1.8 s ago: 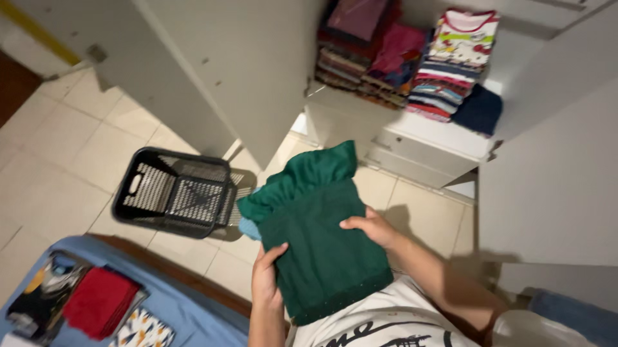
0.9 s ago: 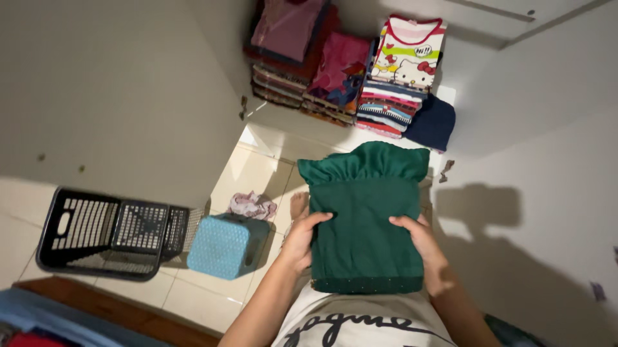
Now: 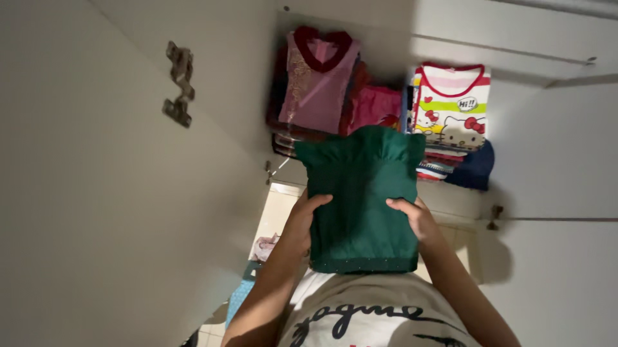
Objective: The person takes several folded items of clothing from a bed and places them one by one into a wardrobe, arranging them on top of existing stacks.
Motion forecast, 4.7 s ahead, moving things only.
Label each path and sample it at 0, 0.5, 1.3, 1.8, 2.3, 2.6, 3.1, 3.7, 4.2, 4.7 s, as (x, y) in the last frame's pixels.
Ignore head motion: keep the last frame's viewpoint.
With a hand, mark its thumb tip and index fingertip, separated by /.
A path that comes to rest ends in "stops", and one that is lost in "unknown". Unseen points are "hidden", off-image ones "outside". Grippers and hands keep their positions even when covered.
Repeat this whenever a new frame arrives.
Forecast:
dark green ruffled garment: (362, 200) (350, 189) (320, 76) (315, 90) (312, 85) (314, 90) (320, 98) (310, 80) (309, 74) (309, 74)
pink top with maroon collar: (319, 82) (319, 82) hidden hidden (304, 135) (308, 141) (318, 157) (296, 168) (299, 169) (340, 196)
left hand: (330, 196)/(328, 179) (319, 182)/(319, 169) (295, 76)/(278, 61) (305, 141)/(300, 135) (290, 127)/(295, 122) (292, 83)/(304, 73) (290, 87)/(310, 74) (258, 142)/(282, 128) (252, 154)/(281, 136) (282, 190)/(317, 159)
right hand: (393, 200)/(386, 193) (375, 181)/(368, 171) (339, 74)/(346, 64) (336, 86)/(345, 73) (330, 91)/(331, 90) (339, 100)/(340, 94) (339, 81)/(340, 81) (329, 81)/(333, 74) (348, 128)/(346, 120) (369, 99)/(334, 109)

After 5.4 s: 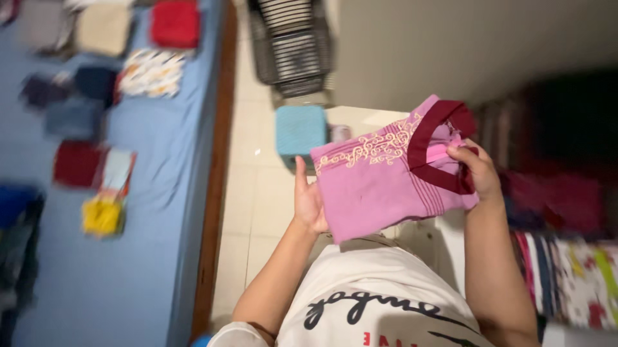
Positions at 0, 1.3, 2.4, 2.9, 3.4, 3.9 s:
pink top with maroon collar: (394, 172) (127, 183) (153, 148) (159, 175) (143, 173) (145, 174)
left hand: (296, 163)/(351, 160) (126, 219)/(118, 209) (162, 170)/(160, 174) (157, 169)/(146, 165) (147, 167)/(143, 164) (150, 183)/(149, 180)
right hand: (455, 152)/(448, 142) (154, 140)/(152, 137) (161, 130)/(162, 130) (190, 155)/(183, 140) (172, 160)/(168, 150) (175, 167)/(163, 159)

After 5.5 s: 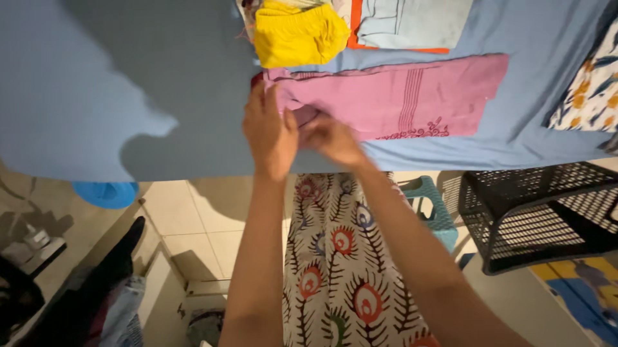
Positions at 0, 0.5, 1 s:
pink top with maroon collar: (381, 101) (363, 108) (363, 108)
left hand: (288, 108)/(278, 83) (375, 73)/(368, 42) (374, 21)/outside

